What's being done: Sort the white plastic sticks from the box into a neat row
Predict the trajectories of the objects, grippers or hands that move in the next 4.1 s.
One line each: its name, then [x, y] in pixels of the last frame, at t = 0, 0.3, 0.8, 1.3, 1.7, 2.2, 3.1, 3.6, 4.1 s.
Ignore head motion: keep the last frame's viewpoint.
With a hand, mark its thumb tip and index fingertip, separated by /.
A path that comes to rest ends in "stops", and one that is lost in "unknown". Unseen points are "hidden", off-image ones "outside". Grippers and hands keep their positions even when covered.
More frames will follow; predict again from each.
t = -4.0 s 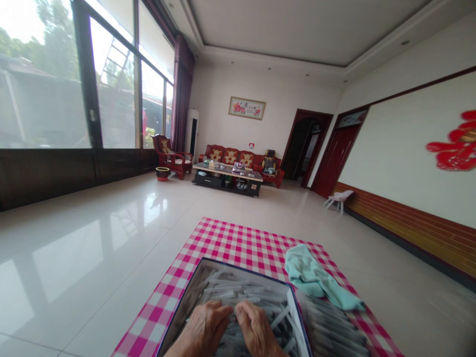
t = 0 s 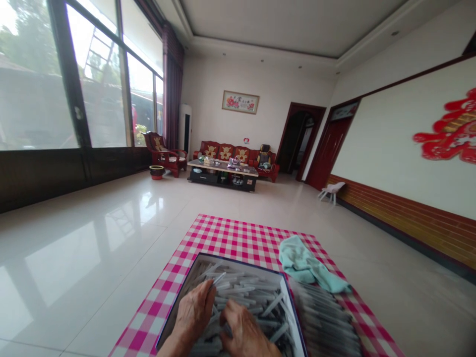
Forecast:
white plastic stick: [217, 280] [217, 282] [227, 284] [227, 288] [227, 292] [225, 293] [256, 274] [328, 354] [322, 349]
left hand: [211, 289]/[214, 284] [213, 290]/[216, 285] [218, 293]/[221, 295] [219, 297]/[220, 302] [219, 298]/[219, 309] [210, 302]/[219, 299] [222, 304]/[223, 276] [220, 302]/[225, 287] [216, 300]/[222, 289]
right hand: [229, 337]/[220, 323] [228, 307]/[224, 292] [239, 279]/[239, 277] [235, 282]/[235, 279] [233, 285]/[230, 284] [234, 287]/[232, 286] [262, 267]/[258, 262] outside/[326, 353] [332, 355]/[323, 346]

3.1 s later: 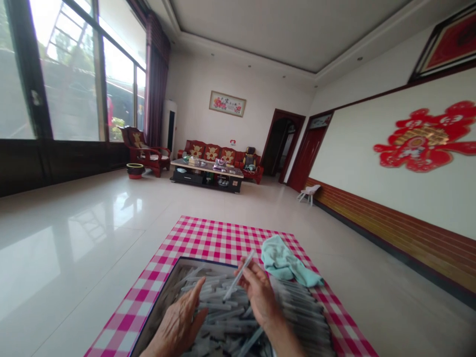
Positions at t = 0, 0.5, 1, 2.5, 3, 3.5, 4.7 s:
white plastic stick: [239, 275] [303, 345] [298, 341] hidden hidden hidden hidden
left hand: [203, 308]/[205, 279] [201, 306]/[207, 290] [197, 305]/[203, 293] [201, 305]/[202, 313] [205, 313]/[213, 310] [204, 308]/[205, 313] [201, 307]/[211, 298]
right hand: [244, 268]/[241, 263] [313, 352]/[302, 345] [306, 345]/[299, 338] [228, 302]/[218, 301] [218, 309]/[214, 310] [240, 322]/[230, 326] [236, 281]/[233, 283]

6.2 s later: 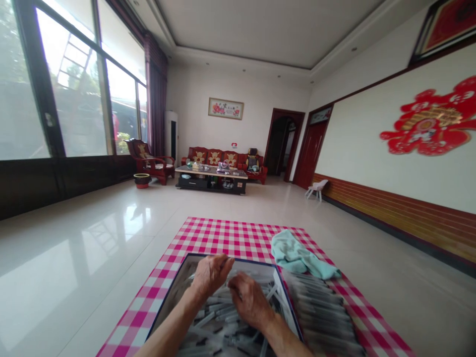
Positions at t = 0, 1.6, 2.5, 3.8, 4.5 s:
left hand: [229, 259]/[225, 272] [228, 288]/[220, 303] [221, 281]/[214, 295] [225, 276]/[234, 273] [228, 275]/[228, 287]

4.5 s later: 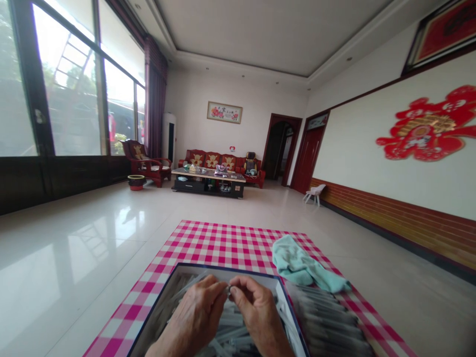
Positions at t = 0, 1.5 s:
white plastic stick: [225, 291] [234, 301]
left hand: [225, 291]/[224, 307] [230, 300]/[229, 318]
right hand: [232, 286]/[228, 287] [240, 285]/[243, 311]

